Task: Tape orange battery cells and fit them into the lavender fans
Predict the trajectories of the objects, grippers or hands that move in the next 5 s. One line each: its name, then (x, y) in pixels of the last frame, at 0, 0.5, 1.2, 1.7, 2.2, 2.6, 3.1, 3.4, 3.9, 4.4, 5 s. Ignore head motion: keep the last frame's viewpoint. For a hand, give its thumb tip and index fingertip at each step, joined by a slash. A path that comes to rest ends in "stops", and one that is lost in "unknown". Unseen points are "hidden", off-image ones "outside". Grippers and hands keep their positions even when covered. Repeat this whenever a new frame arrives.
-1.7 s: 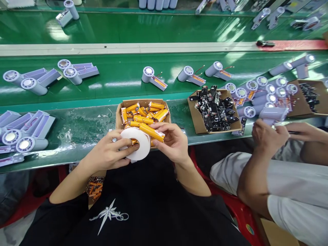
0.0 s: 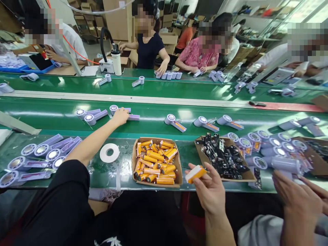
white tape roll: (109, 152) (109, 152) (109, 152) (116, 153) (121, 156) (118, 157) (118, 157) (113, 153) (132, 152) (140, 157) (155, 160)
orange battery cell: (195, 174) (151, 118) (172, 122) (191, 126) stops
orange battery cell: hidden hidden hidden hidden hidden (161, 156) (163, 172) (177, 173) (143, 204) (173, 173) (172, 163)
lavender handheld fan: (130, 117) (148, 123) (149, 121) (187, 124) stops
left hand: (130, 120)/(130, 120) (145, 118)/(145, 120) (150, 116)/(150, 116) (113, 158)/(113, 152) (123, 155)/(123, 147) (160, 163)/(159, 153) (166, 183)/(164, 178) (116, 160)/(114, 154) (125, 160)/(132, 156) (125, 164)/(142, 161) (141, 165)/(156, 163)
right hand: (193, 175)/(201, 163) (150, 121)/(148, 115) (150, 128)/(149, 124) (152, 145)/(153, 146) (149, 146)/(146, 145) (162, 146)/(160, 145) (161, 177)/(155, 166) (179, 175)/(172, 161) (139, 213)/(131, 208) (172, 176)/(165, 162) (173, 162)/(168, 150)

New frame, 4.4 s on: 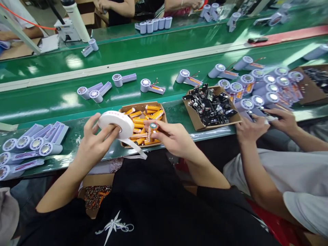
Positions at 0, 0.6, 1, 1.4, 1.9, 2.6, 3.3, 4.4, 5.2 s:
white tape roll: (116, 124) (131, 122) (142, 163) (99, 134) stops
orange battery cell: (152, 131) (152, 121) (207, 91) (184, 119) (182, 118) (179, 119) (182, 119) (149, 88) (157, 87)
lavender handheld fan: (124, 79) (124, 79) (124, 79) (124, 79) (140, 77) (140, 90) (144, 91) (145, 90) (157, 85)
left hand: (107, 136)/(121, 129) (122, 132)/(135, 127) (136, 166)/(140, 160) (122, 100)/(121, 90) (131, 87)/(133, 89) (133, 95)/(137, 97) (143, 97)/(142, 96) (149, 87)/(150, 87) (103, 134)/(102, 129)
right hand: (151, 134)/(143, 123) (150, 121)/(145, 110) (198, 99)/(198, 88) (182, 121)/(184, 115) (180, 120)/(181, 113) (178, 120)/(180, 113) (182, 120)/(185, 114) (152, 94)/(149, 90) (160, 92)/(159, 88)

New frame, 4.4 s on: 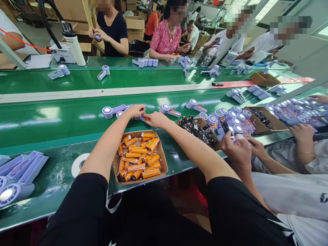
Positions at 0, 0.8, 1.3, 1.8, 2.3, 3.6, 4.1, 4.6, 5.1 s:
white tape roll: (80, 165) (88, 166) (98, 168) (98, 164) (114, 165) (126, 169) (88, 161) (85, 165) (85, 165)
orange battery cell: (145, 117) (165, 117) (186, 116) stops
orange battery cell: hidden hidden hidden hidden hidden (174, 196) (202, 148) (190, 156) (157, 125)
lavender handheld fan: (141, 118) (152, 113) (179, 113) stops
lavender handheld fan: (122, 113) (122, 113) (122, 113) (122, 113) (122, 113) (122, 113) (122, 113) (156, 107) (118, 120)
left hand: (143, 113)/(144, 113) (93, 166)/(93, 159) (97, 178)/(96, 176) (95, 175)/(101, 170) (108, 175)/(117, 168) (128, 175)/(137, 168) (91, 164)/(88, 156) (156, 116)/(154, 111) (115, 122)/(115, 121)
right hand: (146, 121)/(143, 116) (153, 120)/(153, 115) (114, 206)/(124, 208) (136, 153)/(133, 147) (138, 150)/(132, 145) (145, 162)/(141, 152) (198, 148)/(201, 141) (180, 159)/(186, 152) (152, 128)/(154, 115)

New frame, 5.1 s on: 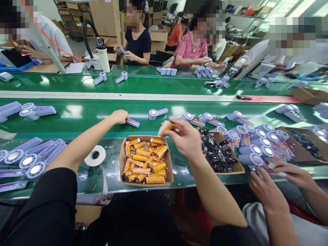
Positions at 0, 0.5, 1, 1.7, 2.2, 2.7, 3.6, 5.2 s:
white tape roll: (95, 156) (95, 156) (95, 156) (95, 156) (103, 154) (78, 139) (134, 167) hidden
orange battery cell: (166, 128) (136, 117) (138, 122) (170, 123) stops
orange battery cell: hidden hidden hidden hidden (133, 167) (150, 183) (153, 171) (215, 181)
lavender handheld fan: (130, 122) (131, 123) (136, 123) (167, 123) stops
left hand: (127, 124)/(127, 122) (134, 123)/(132, 123) (136, 116)/(136, 118) (124, 126)/(126, 122) (102, 166)/(105, 159) (111, 161)/(110, 149) (119, 171)/(140, 175) (217, 137)/(210, 140)
right hand: (162, 133)/(165, 120) (135, 121)/(133, 116) (138, 126)/(135, 122) (124, 149)/(128, 146) (134, 176)/(126, 170) (151, 194)/(141, 185) (149, 176)/(146, 172) (209, 182)/(204, 170)

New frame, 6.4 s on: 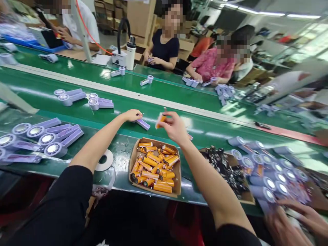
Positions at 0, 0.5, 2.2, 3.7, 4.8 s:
white tape roll: (104, 160) (104, 160) (98, 137) (167, 234) (112, 152)
orange battery cell: (161, 121) (145, 124) (175, 132) stops
orange battery cell: hidden hidden (164, 191) (255, 179) (149, 118)
lavender handheld fan: (141, 123) (143, 123) (173, 130) stops
lavender handheld fan: (100, 105) (100, 105) (100, 105) (100, 105) (139, 122)
left hand: (141, 118)/(140, 119) (147, 118)/(144, 117) (123, 169)/(126, 157) (140, 215)/(152, 212) (136, 121)/(135, 121)
right hand: (158, 123)/(161, 116) (143, 127)/(142, 122) (159, 206)/(157, 184) (234, 173)/(229, 163) (147, 122)/(147, 113)

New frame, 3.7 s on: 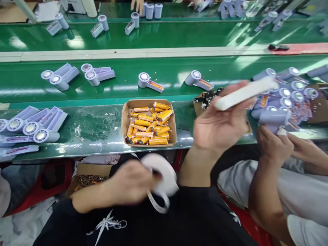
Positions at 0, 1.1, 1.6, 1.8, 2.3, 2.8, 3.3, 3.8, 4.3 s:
white tape roll: (158, 175) (98, 126) (98, 126) (98, 126) (98, 126) (107, 134) (98, 124) (123, 130) (130, 128)
orange battery cell: (245, 94) (127, 78) (130, 88) (129, 91) (136, 90) stops
orange battery cell: hidden hidden hidden hidden hidden hidden hidden (144, 124) (153, 113)
lavender handheld fan: (99, 77) (122, 89) (126, 92) (127, 92) (130, 88) stops
left hand: (139, 168)/(149, 164) (121, 90)/(120, 91) (126, 83)/(126, 84) (127, 83)/(127, 84) (117, 100)/(117, 93) (104, 143)/(106, 136) (100, 135)/(98, 130) (114, 138)/(126, 136) (127, 138)/(139, 132)
right hand: (224, 103)/(219, 93) (128, 84)/(125, 74) (131, 93)/(128, 87) (129, 94)/(127, 91) (146, 96)/(142, 94) (111, 168)/(122, 169) (137, 126)/(137, 123) (138, 125)/(138, 123) (149, 114)/(146, 107)

